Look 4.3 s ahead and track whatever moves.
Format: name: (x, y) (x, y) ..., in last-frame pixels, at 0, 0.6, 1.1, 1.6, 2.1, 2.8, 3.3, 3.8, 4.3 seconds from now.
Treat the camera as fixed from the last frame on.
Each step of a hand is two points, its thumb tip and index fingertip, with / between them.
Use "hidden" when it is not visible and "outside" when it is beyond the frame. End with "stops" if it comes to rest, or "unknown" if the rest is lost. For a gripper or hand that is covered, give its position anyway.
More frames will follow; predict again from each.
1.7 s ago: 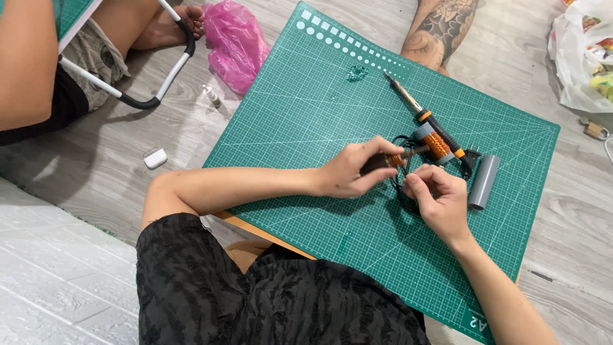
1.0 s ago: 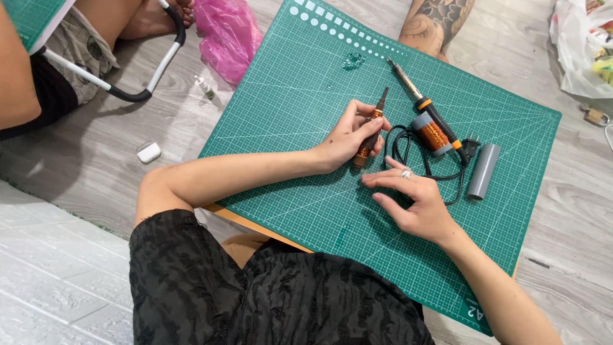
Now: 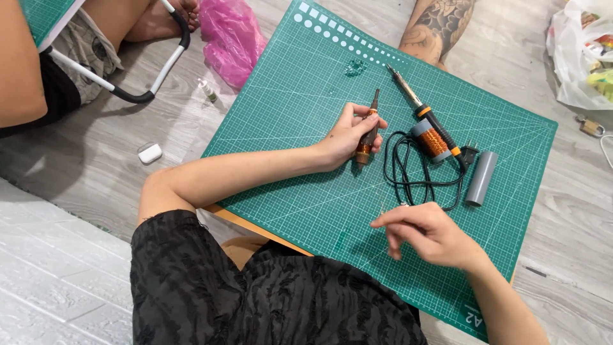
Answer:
brown and orange screwdriver: (368, 135) (363, 130) (359, 124) (360, 124) (362, 125) (362, 125) (365, 129) stops
thin copper wire strand: (379, 203) (370, 197) (362, 191) (365, 201) hidden hidden (368, 162) (355, 184) (368, 180)
left hand: (373, 114)/(367, 112) (365, 107)/(360, 107) (358, 100)/(354, 102) (363, 105)/(359, 103) (365, 107)/(360, 105) (361, 103)/(356, 104) (367, 107)/(363, 107) stops
right hand: (394, 223)/(376, 229) (368, 231)/(351, 230) (364, 241)/(349, 251) (396, 260)/(374, 241) (483, 154)/(483, 157) (375, 192)/(363, 192) (378, 175)/(373, 161) (363, 203)/(346, 205) (387, 215)/(378, 201)

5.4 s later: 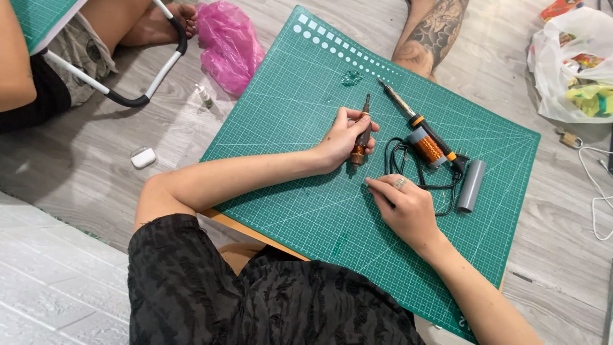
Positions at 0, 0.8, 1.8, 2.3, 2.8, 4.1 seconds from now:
brown and orange screwdriver: (362, 136) (363, 137) (366, 139) (379, 148) (380, 148) (381, 194)
thin copper wire strand: (362, 172) (356, 201) (362, 197) (382, 163) (386, 156) (396, 189)
left hand: (364, 116)/(359, 115) (365, 116)/(360, 116) (371, 120)/(367, 118) (388, 151)/(388, 142) (382, 150)/(384, 143) (380, 189)/(394, 187)
right hand: (377, 184)/(370, 179) (372, 216)/(357, 232) (393, 240)/(381, 238) (391, 185)/(382, 177) (399, 178)/(382, 163) (416, 176)/(409, 174)

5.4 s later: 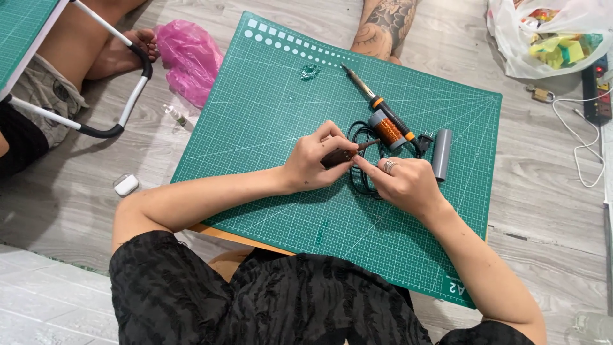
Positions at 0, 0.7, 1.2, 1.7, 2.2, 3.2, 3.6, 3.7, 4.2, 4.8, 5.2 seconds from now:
brown and orange screwdriver: (345, 154) (349, 180) (352, 176) (341, 148) (339, 142) (348, 191) (348, 184) (348, 179) (346, 171) (344, 157) (346, 152)
thin copper wire strand: (355, 154) (361, 167) (368, 169) (356, 157) (354, 156) (362, 175) (361, 179) (359, 177) (356, 172) (356, 157) (356, 155)
left hand: (354, 157)/(355, 150) (355, 182)/(359, 180) (355, 179)/(356, 179) (350, 153)/(354, 142) (353, 143)/(355, 132) (355, 196)/(358, 194) (354, 192)/(358, 180) (353, 186)/(356, 169) (354, 176)/(358, 170) (356, 159)/(356, 156) (354, 156)/(349, 143)
right hand: (378, 164)/(357, 156) (374, 157)/(360, 158) (378, 169)/(372, 162) (374, 164)/(361, 162) (376, 167)/(357, 170) (375, 159)/(369, 162) (372, 166)/(368, 171) (370, 169)/(364, 175) (367, 169)/(362, 174) (372, 160)/(359, 159) (380, 159)/(357, 156)

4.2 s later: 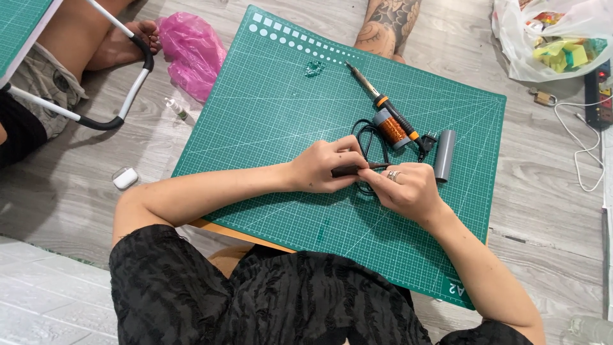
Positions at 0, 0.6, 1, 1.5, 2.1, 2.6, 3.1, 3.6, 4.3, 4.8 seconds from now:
brown and orange screwdriver: (351, 170) (349, 155) (351, 150) (349, 144) (350, 156) (353, 185) (349, 179) (346, 148) (354, 178) (349, 171)
thin copper wire strand: (361, 171) (361, 156) (361, 153) (360, 148) (365, 156) (363, 179) (362, 180) (361, 150) (366, 170) (362, 169)
left hand: (358, 174)/(363, 169) (361, 158)/(361, 154) (359, 155)/(354, 141) (357, 149)/(355, 135) (359, 162)/(356, 149) (358, 192)/(358, 178) (358, 186)/(365, 176) (357, 152)/(363, 148) (361, 189)/(366, 169) (359, 183)/(358, 164)
right hand: (372, 168)/(367, 173) (378, 159)/(364, 158) (385, 158)/(362, 155) (386, 156)/(364, 152) (383, 158)/(367, 159) (371, 167)/(369, 169) (366, 180)/(374, 183) (379, 162)/(367, 159) (375, 165)/(363, 161) (364, 164)/(364, 166)

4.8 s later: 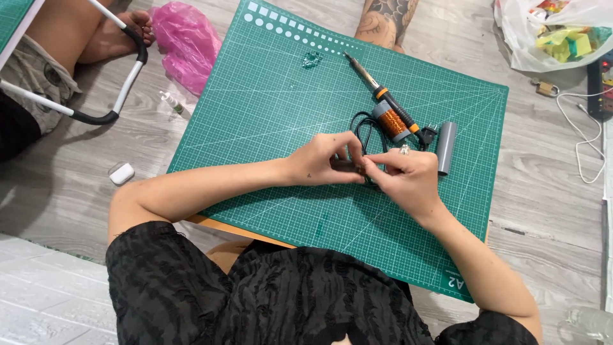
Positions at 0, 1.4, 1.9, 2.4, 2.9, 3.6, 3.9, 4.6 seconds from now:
brown and orange screwdriver: (351, 167) (356, 168) (357, 178) (353, 166) (349, 144) (352, 175) (356, 181) (355, 180)
thin copper wire strand: (364, 164) (367, 162) (368, 172) (366, 169) (365, 146) (368, 170) stops
left hand: (361, 179)/(360, 159) (364, 177)/(368, 161) (357, 188)/(366, 165) (364, 178)/(367, 169) (361, 149)/(361, 147) (364, 187)/(364, 175) (360, 193)/(360, 181) (361, 192)/(361, 174)
right hand: (367, 159)/(366, 161) (377, 155)/(365, 156) (376, 158)/(376, 161) (374, 164)/(377, 165) (381, 152)/(369, 149) (376, 161)/(368, 160) (376, 159)/(372, 161) (378, 160)/(384, 162)

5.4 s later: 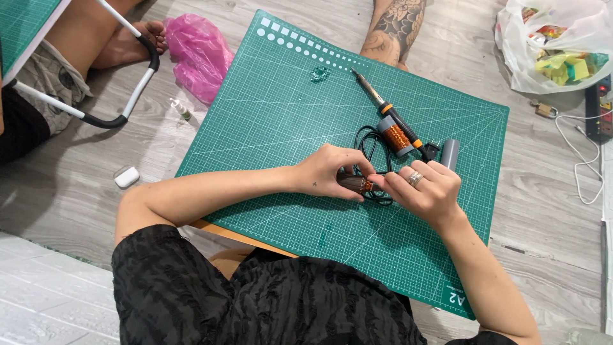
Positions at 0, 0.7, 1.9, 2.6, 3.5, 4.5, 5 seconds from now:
brown and orange screwdriver: (358, 183) (358, 161) (352, 143) (353, 146) stops
thin copper wire strand: (369, 181) (370, 167) (364, 152) stops
left hand: (361, 197)/(369, 174) (368, 171)/(363, 158) (362, 148)/(359, 133) (362, 150)/(363, 140) (360, 147)/(364, 140) stops
right hand: (378, 172)/(396, 181) (381, 169)/(386, 169) (389, 170)/(370, 161) stops

